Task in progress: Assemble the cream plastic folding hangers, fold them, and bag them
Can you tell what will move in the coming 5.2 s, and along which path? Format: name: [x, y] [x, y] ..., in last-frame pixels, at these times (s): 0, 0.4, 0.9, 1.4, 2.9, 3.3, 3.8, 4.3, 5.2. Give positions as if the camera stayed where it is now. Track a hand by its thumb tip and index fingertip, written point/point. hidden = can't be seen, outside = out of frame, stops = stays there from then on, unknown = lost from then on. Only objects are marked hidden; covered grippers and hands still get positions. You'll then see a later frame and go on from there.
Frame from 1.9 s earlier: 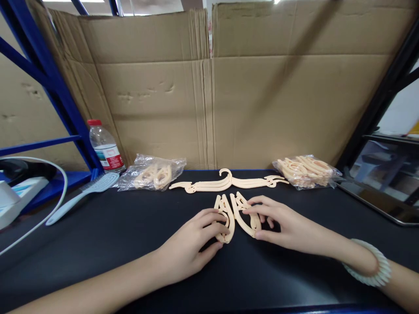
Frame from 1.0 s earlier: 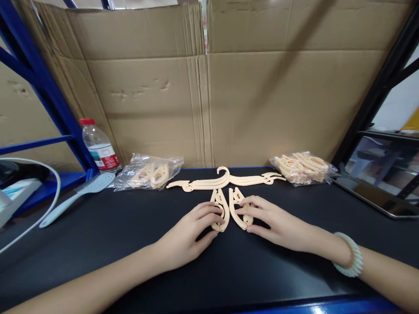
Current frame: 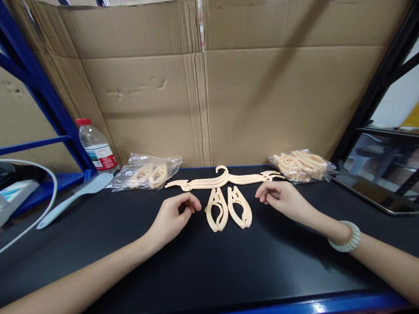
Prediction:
cream plastic folding hanger: [226, 177] [226, 177] [226, 177] [226, 177] [226, 178] [228, 179] [229, 178] [236, 165] [224, 177]
left hand: [186, 211]/[198, 211] [195, 205]/[201, 209] [199, 204]/[204, 209] [196, 207]/[199, 213] [201, 203]/[202, 208] [202, 204]/[202, 208] [200, 205]/[201, 208] [198, 202]/[200, 198] [200, 201]/[206, 193]
right hand: [268, 199]/[259, 200] [261, 197]/[255, 199] [257, 195]/[256, 196] [266, 195]/[263, 199] [265, 185]/[258, 181] [263, 185]/[259, 184] [262, 183]/[262, 186] [268, 177]/[268, 177] [265, 189]/[258, 190]

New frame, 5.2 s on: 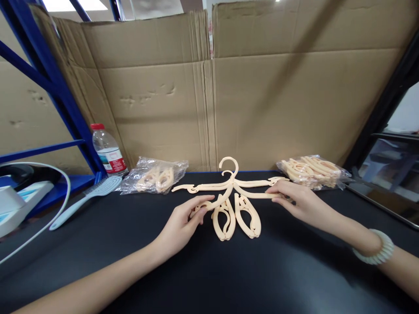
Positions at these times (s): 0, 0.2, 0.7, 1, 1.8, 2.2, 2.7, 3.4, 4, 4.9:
cream plastic folding hanger: [233, 183] [235, 185] [231, 182] [230, 181] [239, 215] [242, 230] [237, 238] [237, 236] [249, 227] [272, 213]
left hand: [208, 207]/[214, 198] [207, 206]/[213, 199] [206, 206]/[213, 199] [206, 205]/[212, 199] [209, 204]/[203, 190] [222, 215]/[218, 209] [224, 220]/[219, 212] [227, 226]/[224, 211] [229, 235]/[235, 214] [233, 279]/[248, 235]
right hand: [275, 196]/[267, 197] [278, 193]/[269, 193] [286, 189]/[268, 185] [279, 191]/[268, 177] [277, 187]/[266, 182] [263, 211]/[262, 203] [258, 238]/[237, 222] [262, 242]/[246, 232] [266, 227]/[244, 208] [269, 223]/[256, 205]

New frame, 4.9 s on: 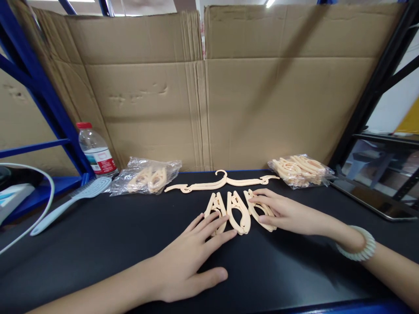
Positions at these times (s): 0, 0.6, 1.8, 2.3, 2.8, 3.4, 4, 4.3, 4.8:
cream plastic folding hanger: [215, 212] [211, 208] [208, 209] [209, 209] [210, 207] [210, 208] stops
cream plastic folding hanger: [238, 213] [232, 209] [229, 205] stops
cream plastic folding hanger: [261, 210] [254, 207] [251, 205] stops
left hand: [224, 275]/[238, 232] [221, 266]/[233, 224] [187, 216]/[176, 234] [198, 228]/[214, 217] [206, 227]/[217, 215] [205, 228]/[217, 216] [205, 224]/[215, 213] [199, 207]/[204, 200] [192, 197]/[198, 187]
right hand: [259, 220]/[248, 204] [257, 230]/[240, 206] [256, 213]/[246, 198] [254, 236]/[233, 218] [258, 233]/[236, 215] [258, 223]/[239, 209] [257, 210]/[245, 204] [266, 185]/[259, 183] [261, 185]/[255, 183]

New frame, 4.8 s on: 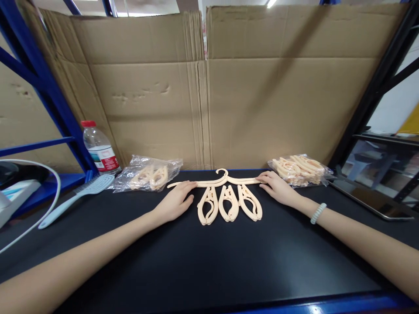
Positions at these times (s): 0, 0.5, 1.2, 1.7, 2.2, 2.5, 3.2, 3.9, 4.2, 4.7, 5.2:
cream plastic folding hanger: [226, 178] [226, 177] [226, 173] [223, 173] [229, 149] [230, 161] [227, 171] [227, 172] [226, 171] [230, 209] [228, 218]
left hand: [192, 195]/[198, 185] [193, 192]/[200, 184] [194, 191]/[196, 184] [195, 192]/[196, 186] [194, 191]/[195, 185] [191, 186]/[187, 176] [201, 189]/[202, 178] [201, 189]/[203, 180] [202, 189]/[203, 179] [208, 190]/[205, 182] [222, 205]/[218, 203]
right hand: [260, 184]/[254, 182] [256, 180]/[254, 182] [255, 179]/[255, 180] [255, 179]/[249, 181] [261, 166]/[257, 166] [264, 175]/[258, 173] [266, 181]/[261, 179] [268, 179]/[260, 171] [262, 182]/[258, 175] [262, 182]/[261, 174] [244, 225]/[229, 218]

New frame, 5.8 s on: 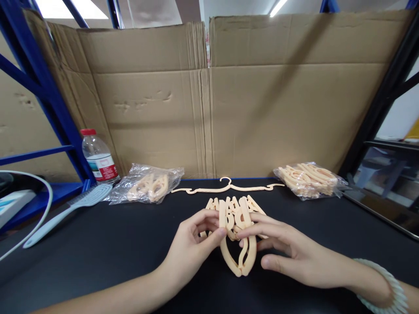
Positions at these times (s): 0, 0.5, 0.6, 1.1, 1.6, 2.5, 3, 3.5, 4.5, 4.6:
cream plastic folding hanger: [211, 218] [211, 218] [211, 218] [211, 218] [205, 216] [204, 211] [203, 215] stops
cream plastic folding hanger: [232, 215] [232, 215] [232, 215] [235, 218] [227, 214] [224, 210] stops
cream plastic folding hanger: [255, 210] [255, 210] [255, 210] [255, 210] [255, 210] [246, 211] stops
cream plastic folding hanger: [238, 241] [241, 248] [244, 243] [283, 214] [273, 217] [268, 213] stops
left hand: [229, 229]/[226, 221] [231, 237]/[227, 226] [229, 234]/[227, 223] [227, 252]/[236, 227] [233, 276]/[239, 232] [224, 248]/[230, 215] [200, 202]/[203, 200] [192, 207]/[201, 201] stops
right hand: [262, 263]/[238, 237] [265, 265]/[236, 237] [268, 256]/[240, 230] [274, 205]/[281, 213] [272, 223]/[267, 214] [263, 213]/[258, 201] [269, 198]/[266, 199] [269, 201]/[266, 203] stops

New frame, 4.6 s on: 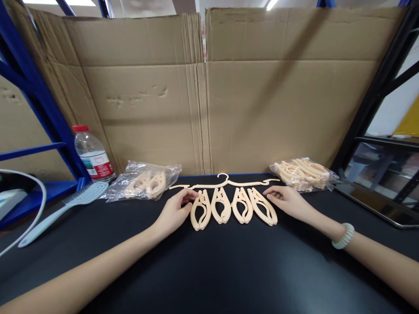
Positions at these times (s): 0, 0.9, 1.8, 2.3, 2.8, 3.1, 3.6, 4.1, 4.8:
cream plastic folding hanger: [227, 181] [226, 182] [229, 158] [231, 157] [225, 178] [228, 182] [226, 181] [225, 181] [227, 186]
left hand: [192, 204]/[199, 198] [189, 205]/[197, 198] [188, 203]/[193, 195] [190, 191]/[182, 180] [202, 205]/[204, 193] [203, 203]/[203, 191] [204, 203]/[204, 193] [203, 203]/[204, 193] [203, 201]/[197, 189]
right hand: [267, 195]/[263, 196] [257, 182]/[250, 180] [257, 172]/[256, 174] [268, 173]/[267, 174] [270, 190]/[263, 189] [277, 188]/[269, 186] [286, 191]/[269, 185] [275, 191]/[262, 181] [271, 189]/[263, 183]

